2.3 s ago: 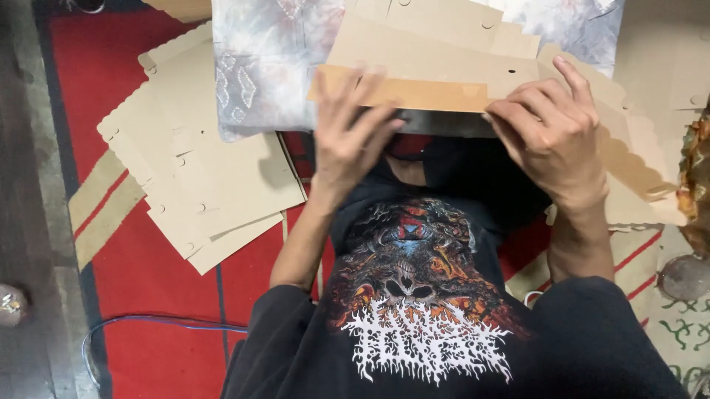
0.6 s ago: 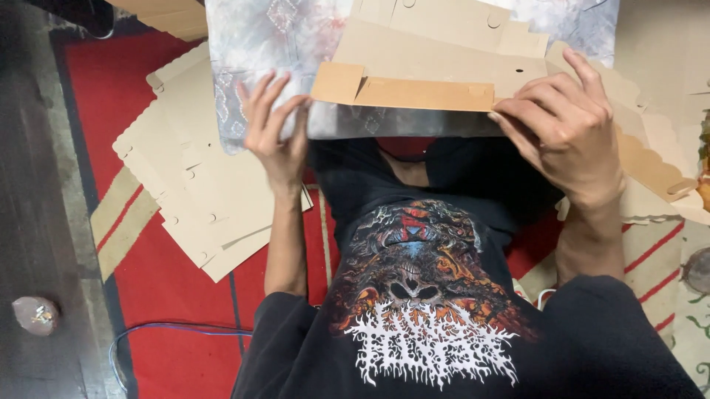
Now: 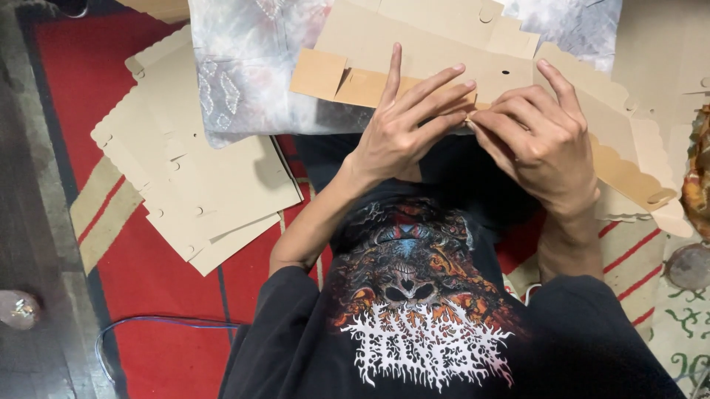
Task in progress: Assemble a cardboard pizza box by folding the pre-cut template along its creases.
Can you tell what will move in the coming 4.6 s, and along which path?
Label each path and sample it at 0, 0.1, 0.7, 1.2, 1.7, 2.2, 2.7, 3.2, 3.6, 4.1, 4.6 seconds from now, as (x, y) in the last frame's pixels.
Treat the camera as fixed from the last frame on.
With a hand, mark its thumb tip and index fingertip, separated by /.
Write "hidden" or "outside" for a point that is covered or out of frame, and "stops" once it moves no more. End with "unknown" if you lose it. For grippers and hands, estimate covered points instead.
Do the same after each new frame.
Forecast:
left hand: (462, 123)/(473, 112) (454, 122)/(453, 113) (331, 104)/(336, 98) (304, 80)/(301, 77) (465, 123)/(476, 118) (404, 110)/(406, 102) (311, 93)/(310, 90) (387, 121)/(384, 102) (451, 129)/(466, 123) (360, 103)/(363, 101) (319, 97)/(320, 93)
right hand: (472, 114)/(477, 114) (473, 117)/(476, 118) (487, 121)/(494, 117) (477, 118)/(483, 116) (476, 121)/(480, 119) (478, 126)/(483, 122) (480, 121)/(484, 119) (473, 123)/(478, 121) (470, 125)/(474, 125) (475, 127)/(482, 124) (477, 123)/(484, 121)

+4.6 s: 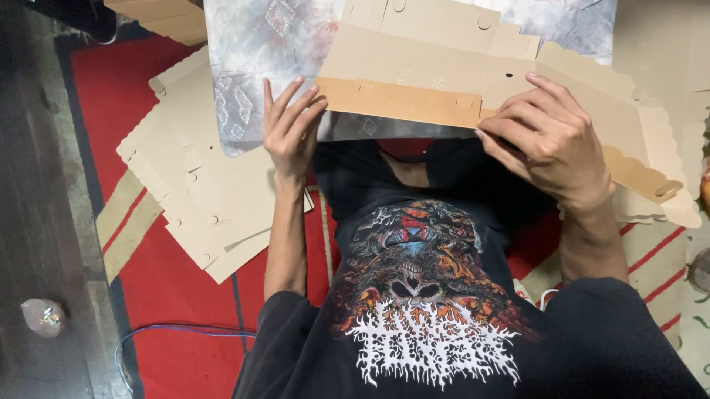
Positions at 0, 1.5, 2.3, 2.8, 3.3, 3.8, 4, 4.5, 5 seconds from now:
left hand: (326, 107)/(327, 104) (338, 121)/(347, 114) (474, 135)/(480, 126) (386, 123)/(392, 111) (291, 105)/(295, 102) (464, 141)/(469, 127) (464, 141)/(478, 129) (364, 126)/(376, 115) (302, 108)/(307, 102)

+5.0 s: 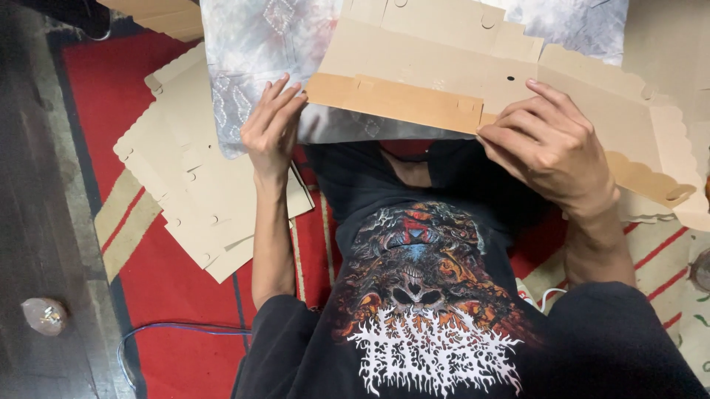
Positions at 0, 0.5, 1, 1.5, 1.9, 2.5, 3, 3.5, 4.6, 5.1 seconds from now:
pre-cut cardboard box template: (494, 83) (496, 83) (497, 84) (499, 83) (495, 86) (496, 83) (507, 88) (506, 67) (497, 66) (505, 62)
left hand: (299, 105)/(304, 99) (444, 139)/(445, 120) (463, 142)/(477, 133) (344, 121)/(357, 108) (292, 100)/(296, 98) (475, 139)/(483, 125) (410, 135)/(413, 122) (287, 88)/(293, 90) (355, 98)/(356, 84) (276, 75)/(277, 76)
right hand: (481, 130)/(485, 133) (481, 133)/(488, 131) (482, 140)/(487, 136) (485, 138)/(494, 134) (485, 134)/(493, 130) (481, 134)/(489, 130) (498, 147)/(508, 142) (499, 121)/(507, 115) (488, 122)/(497, 116) (493, 118)/(501, 112)

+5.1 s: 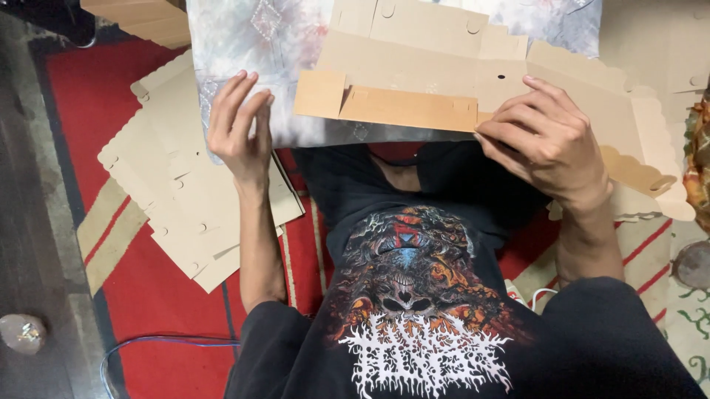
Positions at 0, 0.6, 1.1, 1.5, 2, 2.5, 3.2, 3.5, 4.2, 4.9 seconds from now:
left hand: (264, 94)/(265, 95) (453, 141)/(461, 133) (355, 125)/(364, 114) (297, 107)/(298, 103) (451, 145)/(453, 126) (417, 138)/(423, 129) (342, 121)/(337, 118) (463, 142)/(468, 126) (320, 122)/(322, 111) (446, 145)/(447, 128)
right hand: (475, 134)/(482, 129) (465, 136)/(467, 135) (470, 137)/(475, 133) (476, 136)/(481, 132) (470, 137)/(475, 133) (473, 143)/(480, 139) (478, 135)/(485, 132) (472, 140)/(479, 136) stops

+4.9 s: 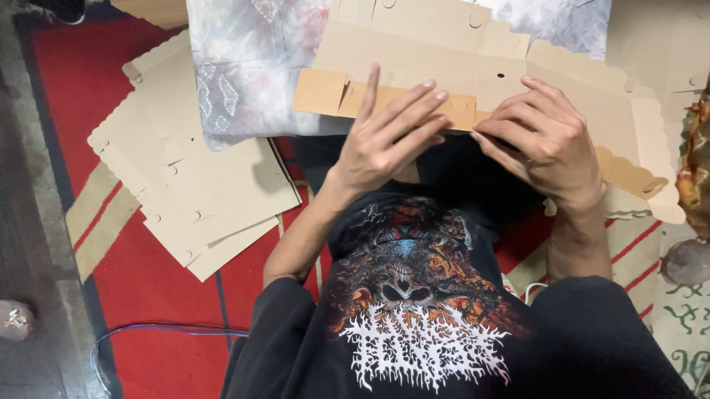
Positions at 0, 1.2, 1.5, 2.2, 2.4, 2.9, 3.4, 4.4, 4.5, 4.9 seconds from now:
pre-cut cardboard box template: (484, 80) (499, 74) (468, 91) (476, 88) (486, 79) (490, 80) (482, 86) (479, 81) stops
left hand: (446, 135)/(448, 116) (324, 104)/(323, 101) (471, 152)/(482, 129) (359, 126)/(363, 119) (319, 114)/(319, 105) (360, 116)/(354, 103) (461, 138)/(471, 129) (261, 96)/(264, 97) (310, 101)/(301, 95) (476, 130)/(473, 125)
right hand: (472, 130)/(479, 127) (491, 129)/(499, 118) (467, 140)/(475, 139) (472, 134)/(482, 130) (486, 130)/(495, 121) (487, 126)/(497, 120) (472, 137)/(480, 131) (475, 127)/(484, 122) (474, 127)/(483, 121) (471, 128)/(476, 126)

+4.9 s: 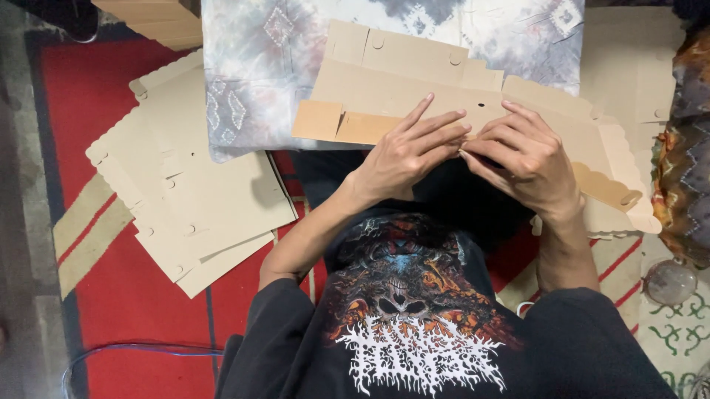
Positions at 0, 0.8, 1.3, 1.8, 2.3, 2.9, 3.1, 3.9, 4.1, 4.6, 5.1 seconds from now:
pre-cut cardboard box template: (466, 110) (477, 105) (472, 105) (468, 104) (485, 101) (478, 103) (474, 105) (473, 110) stops
left hand: (466, 152)/(463, 147) (318, 136)/(318, 131) (405, 151)/(394, 130) (443, 149)/(445, 143) (329, 125)/(327, 119) (369, 127)/(363, 115) (455, 152)/(458, 135) (342, 140)/(350, 129) (321, 131)/(325, 126) (260, 115)/(264, 112) (457, 155)/(466, 142)
right hand: (462, 150)/(466, 148) (475, 153)/(483, 149) (465, 148)/(473, 145) (457, 146)/(463, 146) (478, 144)/(489, 141) (471, 143)/(481, 140) (464, 145)/(475, 140) (463, 153)/(471, 149) (462, 156)/(471, 150) (474, 146)/(484, 145) (470, 152)/(478, 149)

